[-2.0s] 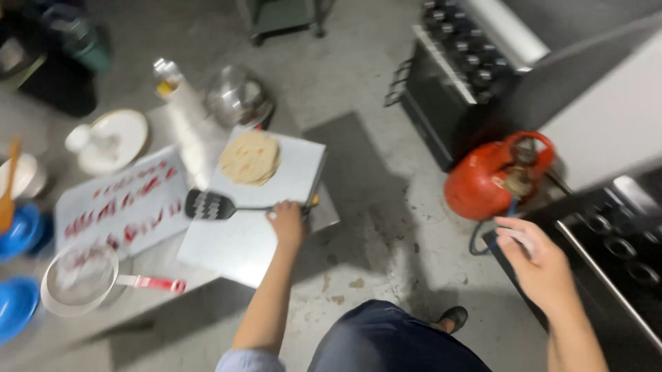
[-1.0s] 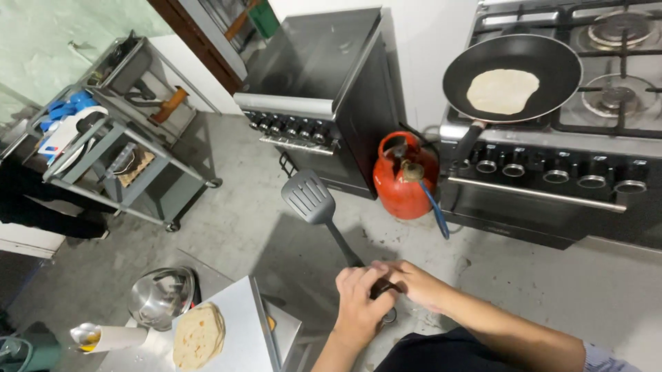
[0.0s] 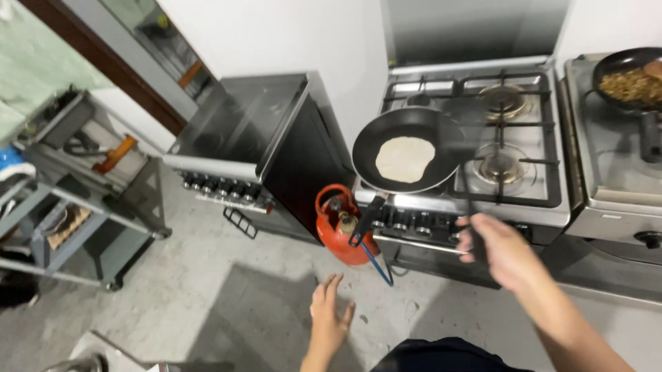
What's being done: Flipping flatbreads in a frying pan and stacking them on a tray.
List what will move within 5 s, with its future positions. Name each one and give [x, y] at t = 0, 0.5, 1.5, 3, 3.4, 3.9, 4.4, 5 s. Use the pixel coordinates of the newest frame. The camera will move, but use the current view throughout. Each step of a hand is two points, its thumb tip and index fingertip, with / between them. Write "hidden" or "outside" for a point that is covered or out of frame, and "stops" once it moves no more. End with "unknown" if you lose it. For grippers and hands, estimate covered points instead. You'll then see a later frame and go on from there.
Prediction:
black slotted spatula: [464, 186] [481, 166] [477, 184] [470, 178] [465, 178] [459, 179] stops
left hand: [352, 307]/[340, 277] [340, 311]/[338, 291] [321, 271]/[327, 254] [333, 277]/[336, 260] [335, 280]/[338, 263] [336, 281]/[340, 264] [332, 275]/[335, 258] [334, 274]/[338, 258]
right hand: [475, 220]/[459, 227] [499, 199]/[479, 204] [472, 217]/[465, 214] [474, 207]/[464, 206] [469, 207]/[459, 206] [465, 209]/[455, 207] stops

